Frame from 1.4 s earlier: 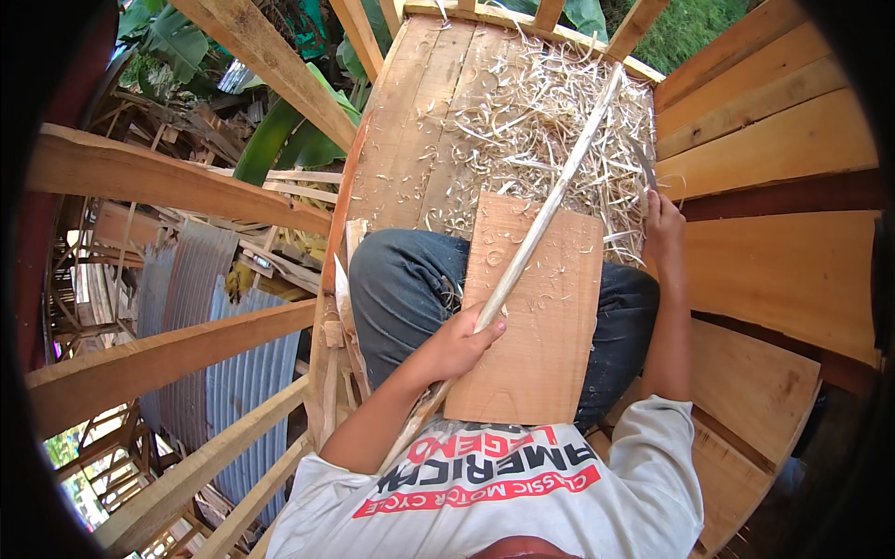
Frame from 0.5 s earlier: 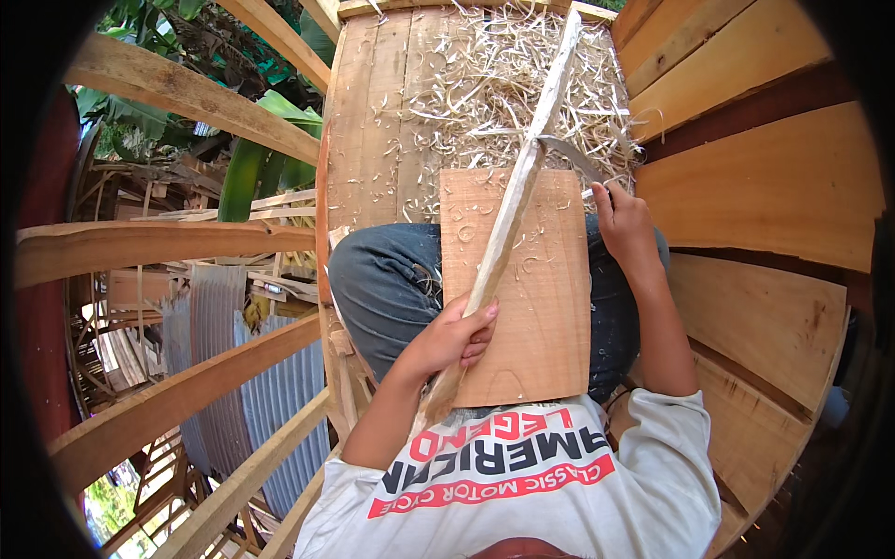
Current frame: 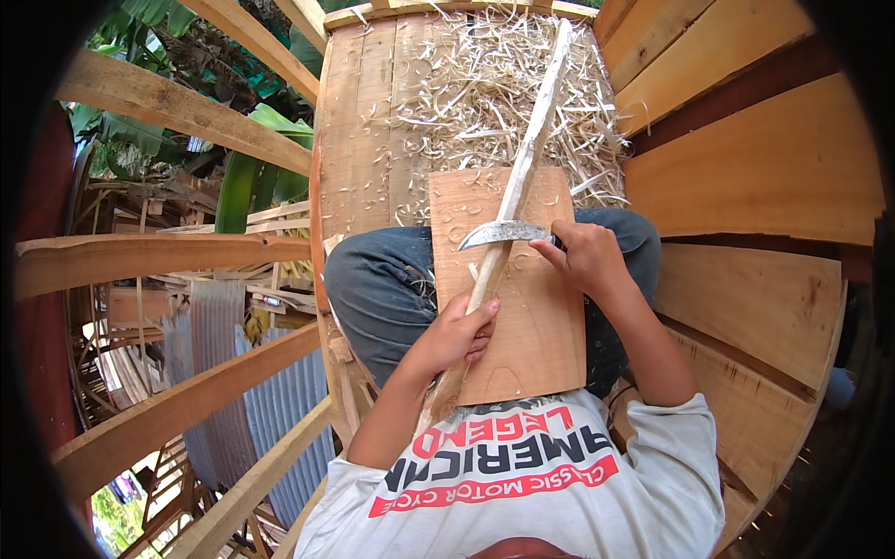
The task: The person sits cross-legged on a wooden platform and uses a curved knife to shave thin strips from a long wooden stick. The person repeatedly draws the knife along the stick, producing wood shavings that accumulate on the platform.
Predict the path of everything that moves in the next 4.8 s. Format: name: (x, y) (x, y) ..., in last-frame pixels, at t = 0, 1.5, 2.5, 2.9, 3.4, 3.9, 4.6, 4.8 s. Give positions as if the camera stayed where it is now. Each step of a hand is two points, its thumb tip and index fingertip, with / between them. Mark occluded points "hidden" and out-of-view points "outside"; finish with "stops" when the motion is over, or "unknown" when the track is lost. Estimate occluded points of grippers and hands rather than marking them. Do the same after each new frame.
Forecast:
long wooden stick: (505, 228) (514, 240) (515, 236) (526, 240) (531, 258) (523, 265) (502, 253) (500, 251)
curved knife: (529, 232) (547, 223) (559, 182) (577, 185) (602, 162) (591, 189) (622, 183) (544, 232)
left hand: (500, 303)/(490, 316) (504, 308)/(501, 306) (504, 312)/(501, 307) (511, 315)/(505, 310) (517, 322)/(503, 318) (516, 322)/(506, 319) (488, 317)/(487, 330) (487, 314)/(485, 328)
right hand: (538, 240)/(568, 245) (557, 224)/(589, 240) (563, 183)/(598, 198) (578, 190)/(608, 216) (602, 179)/(634, 209) (588, 199)/(626, 216) (620, 198)/(635, 230) (553, 238)/(587, 258)

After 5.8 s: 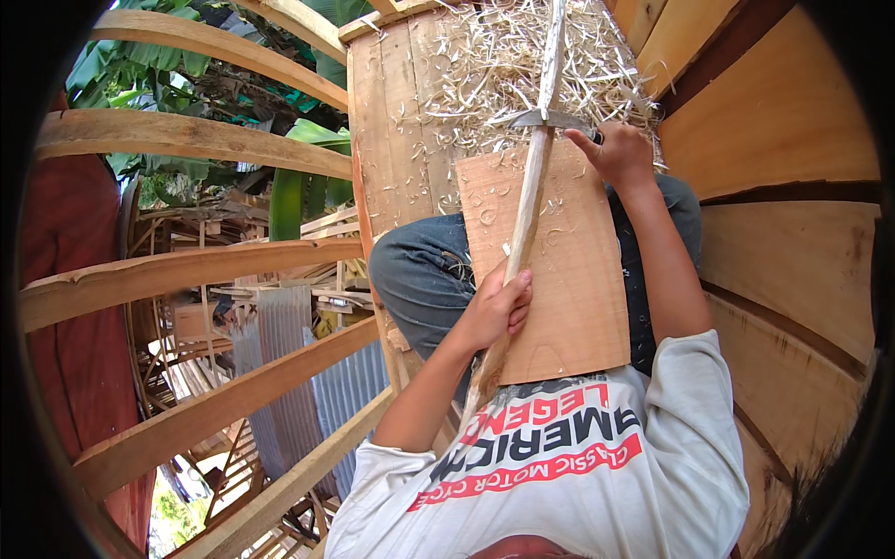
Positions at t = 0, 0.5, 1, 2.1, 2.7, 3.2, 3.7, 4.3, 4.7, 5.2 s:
long wooden stick: (527, 217) (524, 213) (503, 184) (547, 188) (513, 188) (519, 193) (524, 192) (536, 195) (528, 191) (537, 200)
curved knife: (573, 123) (590, 95) (589, 103) (592, 104) (550, 164) (560, 179) (568, 188) (600, 97) (575, 178) (605, 99)
left hand: (528, 272)/(529, 284) (521, 297)/(520, 303) (502, 233)/(522, 249) (551, 250)/(550, 264) (521, 239)/(526, 253) (526, 241)/(526, 254) (533, 247)/(530, 259) (542, 245)/(544, 255) (538, 244)/(535, 257) (545, 239)/(543, 253)
right hand: (562, 135)/(606, 147) (591, 104)/(616, 132) (584, 122)/(605, 145) (595, 119)/(602, 131) (571, 160)/(579, 160) (571, 185)/(590, 183) (591, 191)/(603, 190) (617, 120)/(623, 118) (595, 178)/(603, 180) (618, 124)/(626, 123)

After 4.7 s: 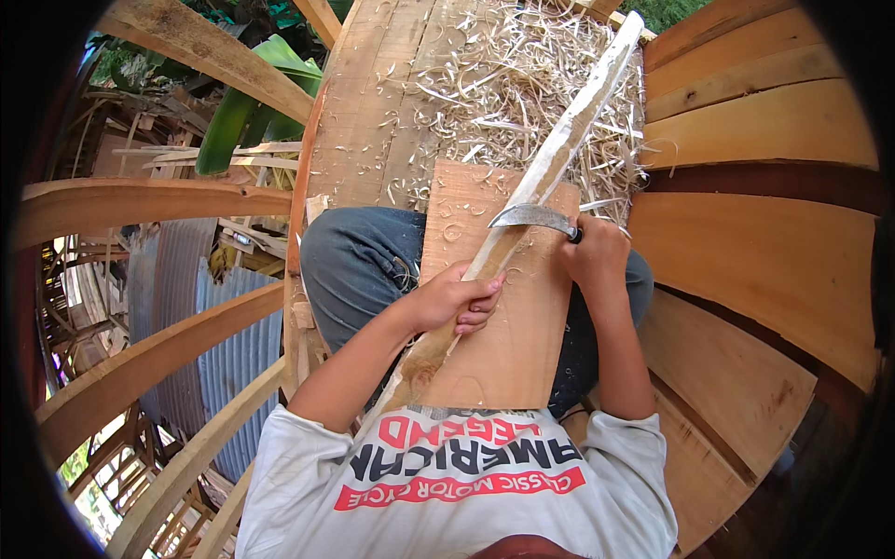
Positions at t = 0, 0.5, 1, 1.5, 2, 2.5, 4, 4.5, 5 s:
long wooden stick: (510, 224) (517, 237) (512, 226) (507, 221) (510, 216) (518, 203) (523, 229) (518, 243) (519, 251)
curved knife: (551, 219) (613, 156) (548, 212) (586, 140) (547, 186) (588, 159) (579, 191) (566, 237) (564, 242)
right hand: (571, 228)/(577, 232) (614, 185)/(620, 187) (569, 231)/(575, 228) (603, 162)/(612, 162) (560, 201)/(573, 202) (587, 197)/(596, 186) (593, 212)/(599, 211) (578, 261)/(585, 251) (586, 250)/(596, 249)

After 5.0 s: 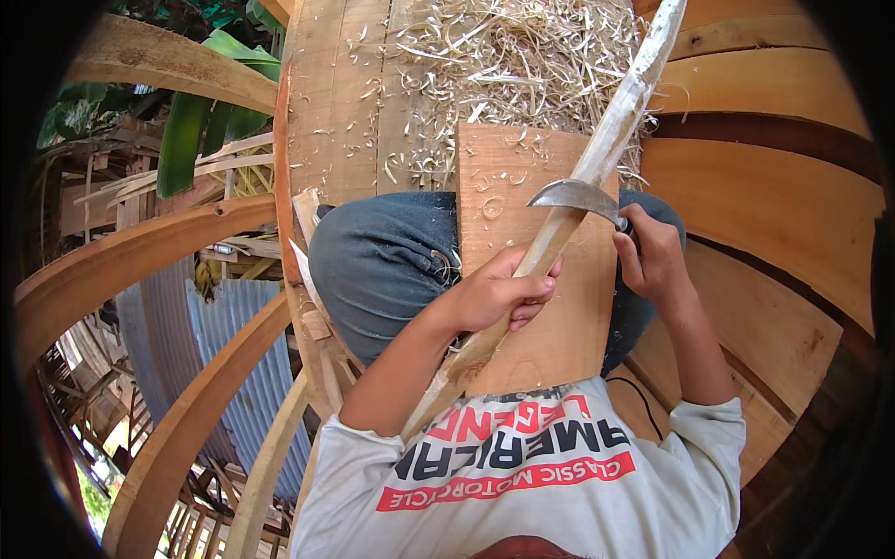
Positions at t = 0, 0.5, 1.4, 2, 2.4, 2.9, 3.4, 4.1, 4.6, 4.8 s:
long wooden stick: (562, 221) (550, 220) (556, 225) (550, 222) (552, 229) (549, 227) (545, 221) (551, 189) (556, 157) (551, 154)
curved knife: (598, 201) (600, 191) (604, 196) (644, 120) (609, 181) (597, 188) (624, 141) (636, 99) (654, 69) (611, 79)
left hand: (555, 280)/(555, 275) (550, 271)/(553, 265) (553, 279)/(557, 273) (552, 276)/(553, 268) (554, 283)/(553, 275) (550, 282)/(550, 273) (547, 279)/(546, 270) (536, 275)/(535, 264) (531, 268)/(527, 255) (529, 270)/(524, 256)
right hand: (625, 209)/(632, 206) (623, 196)/(626, 196) (621, 203)/(628, 200) (628, 185)/(629, 183) (623, 200)/(628, 205) (613, 199)/(619, 202) (625, 173)/(625, 169) (622, 140)/(627, 138) (646, 92)/(641, 104) (619, 104)/(616, 114)

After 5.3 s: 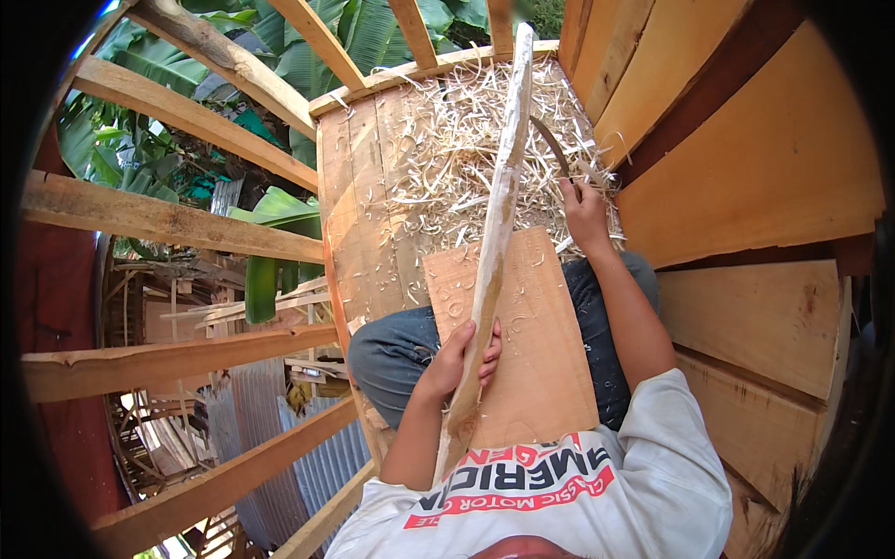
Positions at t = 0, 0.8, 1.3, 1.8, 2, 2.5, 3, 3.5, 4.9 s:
long wooden stick: (494, 252) (464, 267) (464, 272) (490, 279) (460, 285) (467, 288) (481, 294) (473, 300) (484, 306)
curved knife: (559, 155) (511, 257) (504, 261) (548, 160) (512, 244) (503, 239) (533, 182) (514, 260) (528, 251)
left hand: (476, 321)/(496, 335) (468, 321)/(468, 319) (468, 325)/(466, 319) (483, 342)/(479, 343) (467, 332)/(472, 337) (472, 336)/(477, 343) (481, 351)/(484, 358) (486, 334)/(470, 328) (498, 339)/(474, 333)
right hand: (564, 178)/(569, 198) (520, 267)/(547, 260) (513, 268)/(543, 259) (556, 183)/(578, 203) (524, 254)/(552, 254) (516, 250)/(547, 251) (547, 199)/(572, 219) (526, 269)/(554, 262) (537, 262)/(569, 260)

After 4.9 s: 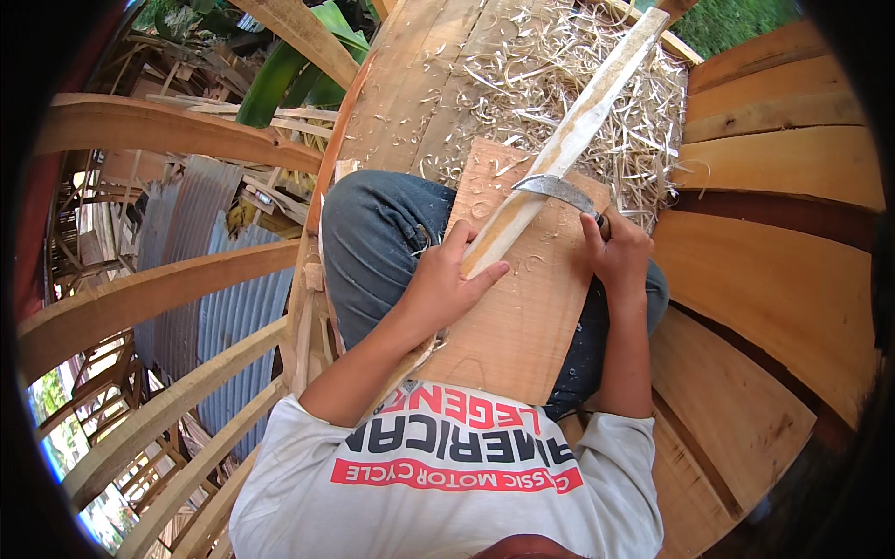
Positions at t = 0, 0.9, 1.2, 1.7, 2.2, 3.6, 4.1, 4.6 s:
long wooden stick: (509, 224) (522, 219) (538, 215) (562, 224) (515, 191) (550, 235) (559, 237) (520, 216)
curved knife: (576, 198) (663, 166) (616, 170) (649, 180) (551, 214) (599, 207) (620, 199) (553, 204)
left hand: (505, 266)/(481, 244) (505, 271)/(486, 246) (515, 270)/(500, 236) (510, 294)/(513, 288) (504, 262)/(500, 249) (524, 295)/(518, 278) (527, 299)/(522, 283) (489, 289)/(491, 279)
right hand: (580, 215)/(607, 234) (652, 189)/(645, 216) (579, 197)/(578, 201) (599, 203)/(597, 225) (562, 221)/(579, 239) (619, 212)/(622, 231) (625, 213)/(628, 227) (563, 252)/(563, 238)

